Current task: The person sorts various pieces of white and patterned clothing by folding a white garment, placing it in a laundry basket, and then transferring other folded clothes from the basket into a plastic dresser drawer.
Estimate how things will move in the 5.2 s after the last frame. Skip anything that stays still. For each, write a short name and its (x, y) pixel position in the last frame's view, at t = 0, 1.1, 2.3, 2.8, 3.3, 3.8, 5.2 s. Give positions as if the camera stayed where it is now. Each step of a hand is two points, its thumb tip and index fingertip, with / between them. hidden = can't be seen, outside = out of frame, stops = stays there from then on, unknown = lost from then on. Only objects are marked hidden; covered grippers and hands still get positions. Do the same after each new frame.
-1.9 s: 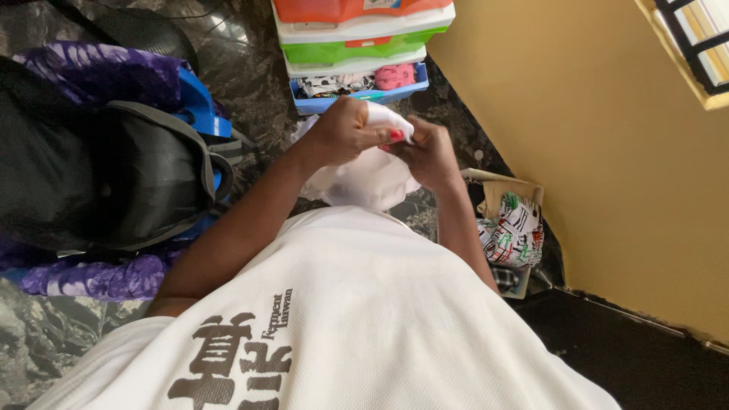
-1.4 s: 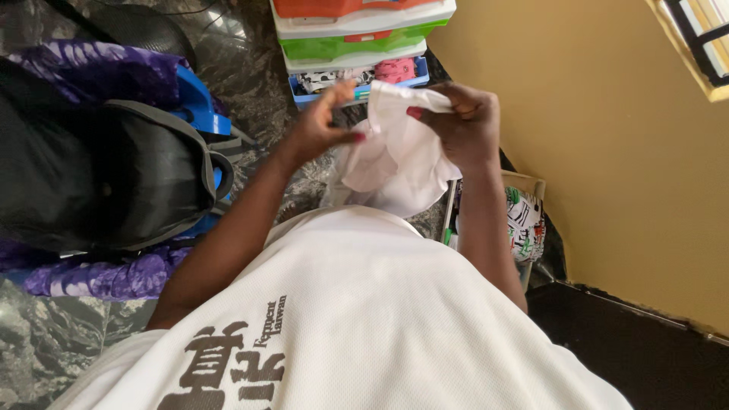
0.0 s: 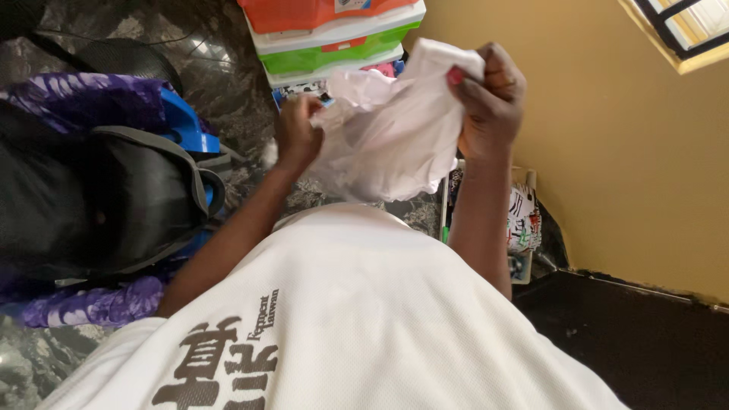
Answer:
white satin ruffled garment: (387, 134) (361, 123) (368, 141) (359, 166) (356, 147) (342, 121) (349, 100)
left hand: (316, 124)/(318, 106) (312, 28)/(304, 33) (367, 61)/(370, 59) (396, 123)/(393, 112) (374, 112)/(370, 98) (317, 59)/(318, 51) (293, 22)/(291, 15)
right hand: (453, 74)/(467, 73) (449, 103)/(467, 86) (389, 71)/(387, 91) (367, 124)/(363, 96) (374, 110)/(373, 84) (384, 127)/(379, 106) (432, 77)/(432, 74)

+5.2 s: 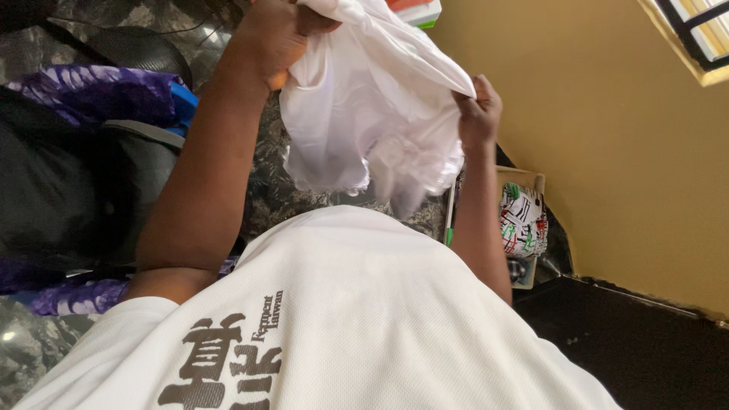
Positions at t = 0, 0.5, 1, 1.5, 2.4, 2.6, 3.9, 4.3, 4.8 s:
white satin ruffled garment: (370, 102) (438, 173) (367, 119) (361, 162) (349, 156) (350, 148) (363, 150) (392, 160) (378, 156)
left hand: (324, 18)/(323, 10) (441, 185)/(471, 154) (375, 46)/(396, 48) (289, 90)/(312, 97) (309, 141)/(337, 144) (311, 128)/(340, 132) (337, 176)/(353, 165) (313, 127)/(364, 122) (299, 136)/(303, 101)
right hand: (456, 88)/(455, 84) (465, 133)/(454, 124) (362, 141)/(370, 139) (331, 163)/(335, 153) (392, 138)/(382, 133) (405, 143)/(397, 123) (410, 139)/(415, 146) (452, 79)/(436, 79) (411, 127)/(402, 118)

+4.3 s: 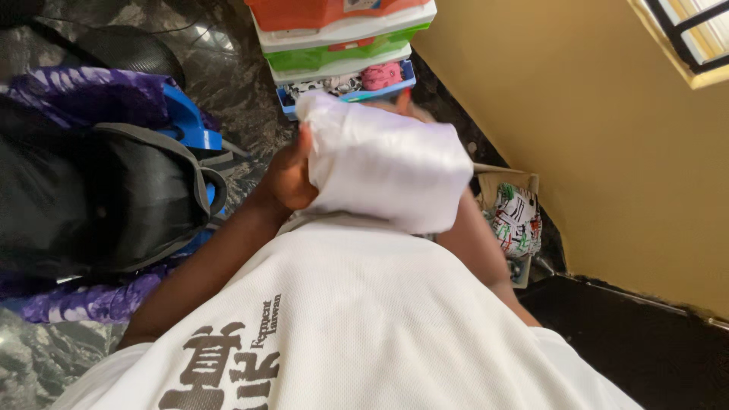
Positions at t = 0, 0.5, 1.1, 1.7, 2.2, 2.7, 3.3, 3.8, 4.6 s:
white satin ruffled garment: (385, 162) (370, 158) (399, 137) (356, 169) (374, 231) (364, 273) (393, 329) (392, 312) (396, 261)
left hand: (305, 130)/(356, 125) (291, 140)/(293, 104) (341, 201)/(356, 174) (341, 174)/(359, 164) (354, 192)/(359, 200) (327, 254)/(338, 242) (385, 314)/(385, 304) (381, 312)/(392, 288) (398, 258)/(399, 229)
right hand: (442, 80)/(426, 80) (403, 128)/(393, 119) (389, 149)/(387, 130) (453, 120)/(452, 107) (367, 170)/(353, 159) (375, 261)/(358, 242) (433, 356)/(415, 329) (397, 334)/(403, 319) (403, 257)/(400, 262)

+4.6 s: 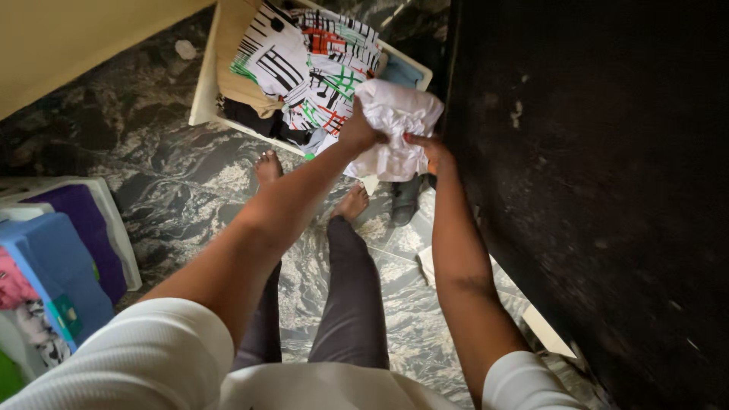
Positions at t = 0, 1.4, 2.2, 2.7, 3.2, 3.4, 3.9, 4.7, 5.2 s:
white satin ruffled garment: (393, 128) (385, 95) (490, 276) stops
left hand: (389, 144)/(348, 92) (368, 109)/(361, 67) (327, 204)/(305, 165) (317, 355)/(287, 323) outside outside outside outside outside
right hand: (395, 132)/(399, 126) (385, 98)/(406, 77) (396, 185)/(394, 174) outside outside outside outside outside outside

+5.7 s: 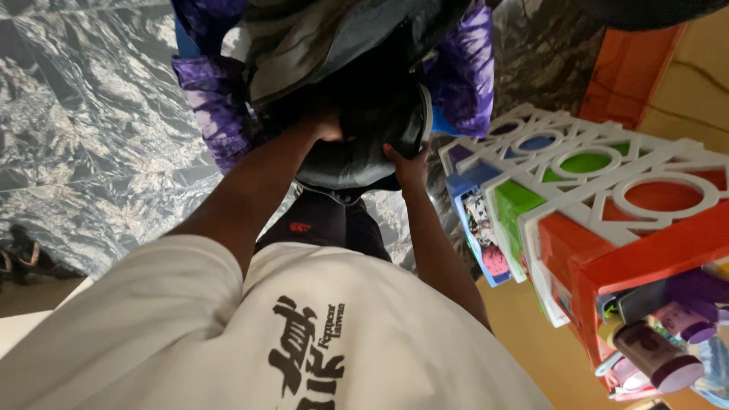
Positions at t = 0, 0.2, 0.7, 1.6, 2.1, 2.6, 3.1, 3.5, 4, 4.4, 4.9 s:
pink garment with straps: hidden hidden (366, 113) (376, 107) (354, 78) (438, 192) (429, 234) (442, 225) (446, 222) (448, 226) (454, 249)
black backpack: (344, 82) (343, 79) (342, 78) (341, 55) (317, 26) stops
left hand: (349, 120)/(343, 107) (341, 114)/(339, 117) (321, 70)/(315, 74) (324, 45)/(318, 26) (334, 52)/(333, 37) (427, 179)/(436, 162) (426, 223)/(432, 213) (435, 214)/(442, 205) (437, 210)/(446, 199) (435, 214)/(446, 203) (445, 227)/(455, 222)
right hand: (385, 149)/(432, 141) (387, 146)/(429, 139) (390, 146)/(418, 143) (332, 101)/(335, 66) (376, 91)/(373, 68) (446, 208)/(439, 184) (514, 247)/(510, 254) (507, 217)/(506, 209) (515, 211)/(513, 209) (512, 215)/(512, 209) (520, 264)/(523, 257)

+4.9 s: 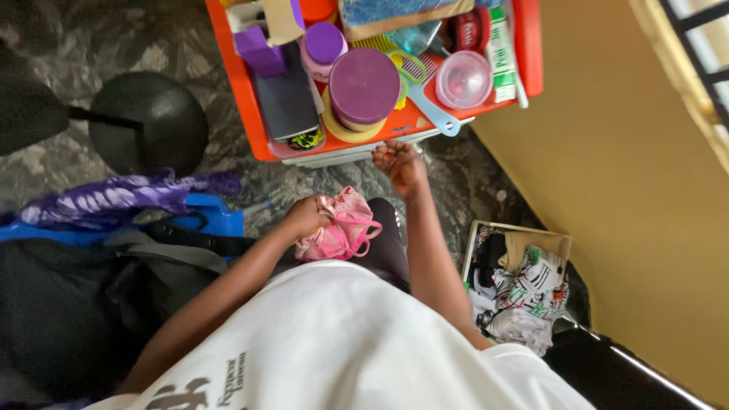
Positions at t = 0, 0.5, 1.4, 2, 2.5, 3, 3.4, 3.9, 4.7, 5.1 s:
pink garment with straps: (341, 227) (324, 233) (382, 226) (494, 167) (486, 146) (459, 149) (429, 169) (408, 245) hidden hidden
orange plastic drawer: hidden (381, 149) (412, 188) (394, 195) stops
left hand: (329, 224)/(331, 209) (314, 221)/(315, 211) (351, 220)/(356, 201) (450, 161)/(449, 156) (442, 151)/(441, 143) (446, 148)/(446, 140) (370, 204)/(368, 189) (251, 309)/(252, 293) (214, 378)/(218, 365) (214, 395)/(215, 385)
right hand: (396, 146)/(389, 141) (392, 163)/(397, 130) (445, 249)/(429, 232) (480, 198)/(495, 171) (440, 177)/(468, 130) (431, 173)/(450, 124) (425, 180)/(447, 132) (285, 294)/(275, 259) (171, 327)/(169, 322) (187, 328)/(178, 328)

